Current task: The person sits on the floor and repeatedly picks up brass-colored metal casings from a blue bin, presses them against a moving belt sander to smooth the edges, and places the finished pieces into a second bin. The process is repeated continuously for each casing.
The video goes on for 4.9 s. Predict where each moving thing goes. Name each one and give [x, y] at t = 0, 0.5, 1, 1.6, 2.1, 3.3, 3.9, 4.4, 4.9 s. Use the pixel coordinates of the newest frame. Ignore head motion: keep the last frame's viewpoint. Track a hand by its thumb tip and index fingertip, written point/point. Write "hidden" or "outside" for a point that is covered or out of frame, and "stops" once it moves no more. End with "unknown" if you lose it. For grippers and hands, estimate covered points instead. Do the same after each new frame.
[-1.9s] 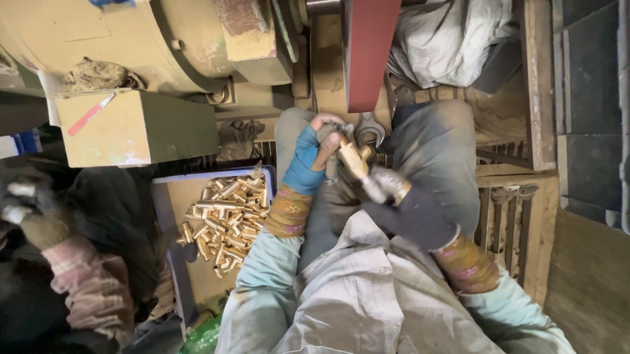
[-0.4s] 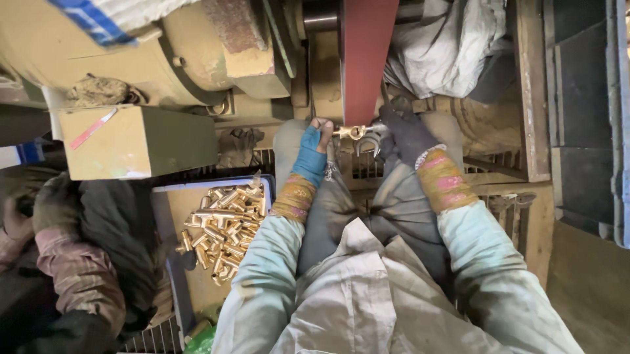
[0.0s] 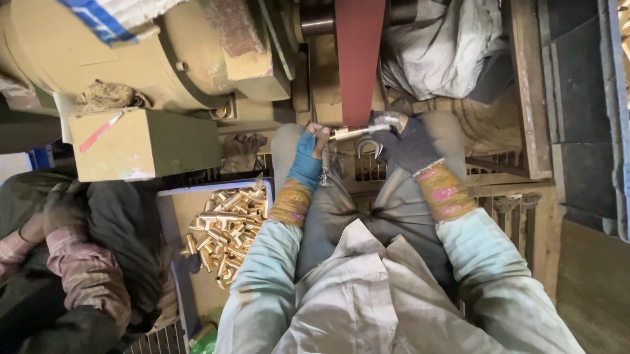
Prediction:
brass T-shaped fitting: [346, 134] [349, 135] [357, 150] [357, 130] [360, 136] [351, 131] [343, 157] hidden hidden
steel holding rod: [377, 128] [372, 129] [389, 154] [390, 128] [381, 130] [375, 131] [366, 163] [396, 182] [417, 185]
rag-wrapped holding pin: [326, 150] [327, 150] [331, 160] [335, 145] [338, 146] [329, 144] [320, 148] [180, 222] [178, 247]
left hand: [328, 129]/[326, 133] [327, 129]/[325, 134] [332, 143]/[330, 143] [335, 122]/[334, 128] [335, 125]/[334, 129] [326, 123]/[329, 127] [332, 147]/[329, 139] [193, 221]/[183, 219] [179, 241]/[179, 242]
right hand: [375, 134]/[373, 123] [374, 116]/[370, 121] [385, 162]/[381, 146] [388, 132]/[383, 124] [388, 126]/[384, 131] [374, 132]/[377, 126] [351, 177]/[355, 155] [383, 194]/[387, 177] [399, 194]/[404, 175]

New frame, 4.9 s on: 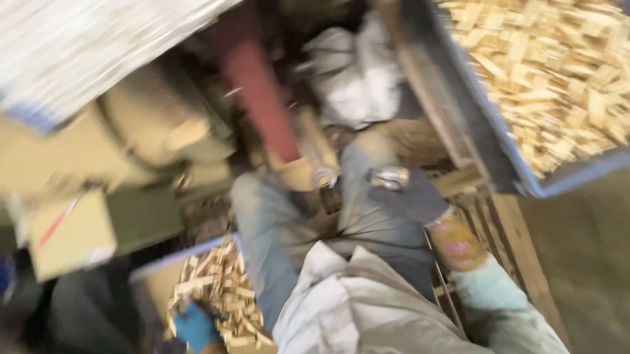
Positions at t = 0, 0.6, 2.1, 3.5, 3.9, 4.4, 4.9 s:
brass T-shaped fitting: hidden hidden [381, 183] [365, 201] [368, 201] [367, 200] [362, 197]
steel holding rod: [386, 183] [608, 96] [408, 198] [394, 225] [397, 227] [395, 226] [386, 217]
rag-wrapped holding pin: [184, 303] [245, 196] [355, 172] [334, 196] [334, 192] [334, 193] [341, 196]
left hand: [184, 295]/[185, 298] [253, 194]/[246, 193] [371, 175]/[364, 165] [362, 206]/[340, 174] [363, 204]/[339, 172] [362, 201]/[339, 172] [357, 200]/[351, 179]
right hand: [372, 195]/[372, 177] [602, 93]/[604, 89] [403, 217]/[394, 209] [380, 230]/[382, 197] [381, 229]/[384, 193] [378, 228]/[383, 194] [380, 224]/[376, 199]

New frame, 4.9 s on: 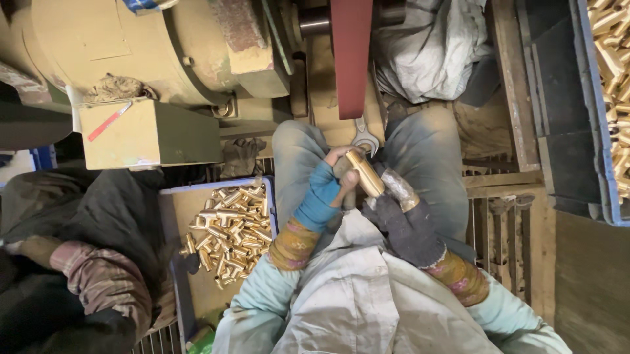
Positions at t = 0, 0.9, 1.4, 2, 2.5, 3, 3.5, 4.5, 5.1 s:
brass T-shaped fitting: [365, 173] [345, 133] [344, 123] [344, 160] [371, 187] [378, 190] [375, 188] [362, 174] [359, 132]
steel holding rod: [385, 197] [347, 143] [345, 129] [354, 198] [376, 230] [381, 233] [378, 230] [392, 177] [387, 129]
rag-wrapped holding pin: [344, 169] hidden hidden [327, 158] [351, 185] [356, 188] [350, 179] [332, 174] [337, 149]
left hand: [359, 176]/[358, 154] [338, 130]/[342, 135] [341, 123]/[341, 123] [330, 152]/[335, 131] [362, 196]/[364, 152] [376, 212]/[375, 158] [370, 185]/[370, 156] [340, 166]/[345, 161] [337, 126]/[335, 133]
right hand: [378, 203]/[379, 177] [347, 151]/[341, 147] [342, 135]/[337, 134] [350, 218]/[355, 174] [370, 255]/[377, 204] [370, 255]/[379, 204] [373, 254]/[387, 204] [398, 188]/[394, 170] [384, 130]/[380, 124]

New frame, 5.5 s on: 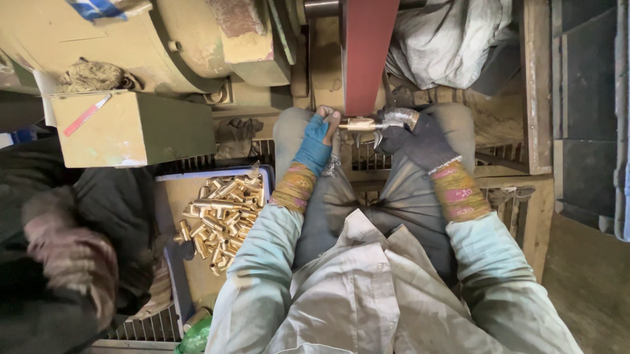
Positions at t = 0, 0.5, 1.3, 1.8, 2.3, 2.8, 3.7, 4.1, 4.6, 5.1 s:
brass T-shaped fitting: [360, 124] [346, 129] [338, 105] [351, 174] [363, 189] [364, 164] [361, 140] [361, 139] [364, 120] [362, 120]
steel holding rod: [390, 125] [357, 146] [357, 184] [357, 213] [368, 230] [398, 179] [393, 142] [394, 142] [394, 121] [393, 117]
rag-wrapped holding pin: [336, 140] [333, 133] [330, 113] [332, 153] [344, 164] [335, 156] [335, 142] [335, 141] [338, 134] [337, 136]
left hand: [337, 115]/[335, 121] [337, 104]/[338, 111] [332, 83]/[342, 90] [338, 138]/[348, 135] [354, 156]/[362, 148] [347, 150]/[347, 145] [344, 139]/[342, 133] [342, 133]/[342, 132] [341, 113]/[340, 117] [340, 112]/[337, 118]
right hand: [388, 129]/[382, 121] [355, 153]/[344, 153] [342, 118]/[332, 126] [343, 238]/[350, 195] [352, 251]/[363, 208] [394, 192]/[399, 169] [390, 149]/[386, 134] [394, 146]/[389, 132] [393, 125]/[388, 113] [390, 122]/[385, 113]

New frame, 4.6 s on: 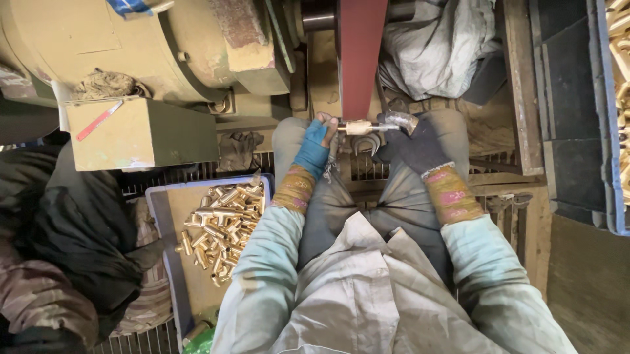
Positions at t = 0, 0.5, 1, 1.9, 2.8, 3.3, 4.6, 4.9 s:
brass T-shaped fitting: [357, 127] [356, 127] [357, 129] [353, 125] [350, 131] [347, 124] [350, 161] [351, 162]
steel holding rod: [387, 127] [386, 123] [378, 125] [382, 125] [370, 123] [378, 120] [382, 179] [374, 189]
rag-wrapped holding pin: [333, 142] [332, 143] [334, 145] [327, 141] [328, 145] [324, 144] [321, 149] [327, 147]
left hand: [335, 121]/[334, 125] [334, 120]/[331, 125] [333, 120]/[331, 125] [329, 118]/[329, 122] [328, 118]/[327, 125] [326, 120]/[325, 124] [329, 149]/[323, 137] [336, 145]/[332, 136]
right hand: [386, 131]/[381, 120] [383, 128]/[377, 120] [387, 123]/[379, 121] [381, 131]/[375, 121] [379, 112]/[375, 116] [375, 124]/[371, 113] [380, 196]/[377, 171] [369, 208]/[369, 193]

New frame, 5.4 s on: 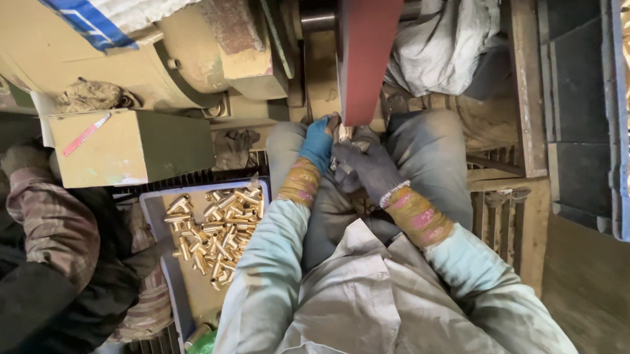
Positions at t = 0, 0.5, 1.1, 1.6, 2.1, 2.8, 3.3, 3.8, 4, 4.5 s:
brass T-shaped fitting: [345, 133] [325, 122] [346, 178] [358, 150] [358, 134] [352, 132] [355, 135] [267, 170] hidden hidden
steel holding rod: [355, 174] [333, 148] [354, 214] [392, 160] [385, 130] [378, 131] [375, 133] [401, 177] [440, 171] [508, 165]
rag-wrapped holding pin: [333, 125] [315, 123] [333, 161] [330, 149] [335, 148] [328, 146] [330, 148] [245, 183] [204, 201] [235, 195]
left hand: [337, 113]/[339, 119] [308, 104]/[320, 106] [330, 144]/[343, 143] [336, 138]/[338, 135] [337, 124]/[336, 130] [329, 126]/[329, 130] [333, 125]/[333, 126] [250, 175]/[246, 170] [194, 202]/[188, 201] [227, 182]/[233, 186]
right hand: [337, 149]/[337, 157] [327, 165]/[325, 161] [343, 239]/[345, 204] [391, 167]/[389, 151] [390, 131]/[386, 127] [379, 137]/[378, 131] [382, 124]/[380, 125] [391, 189]/[390, 175] [428, 183]/[428, 165] [486, 172]/[494, 153]

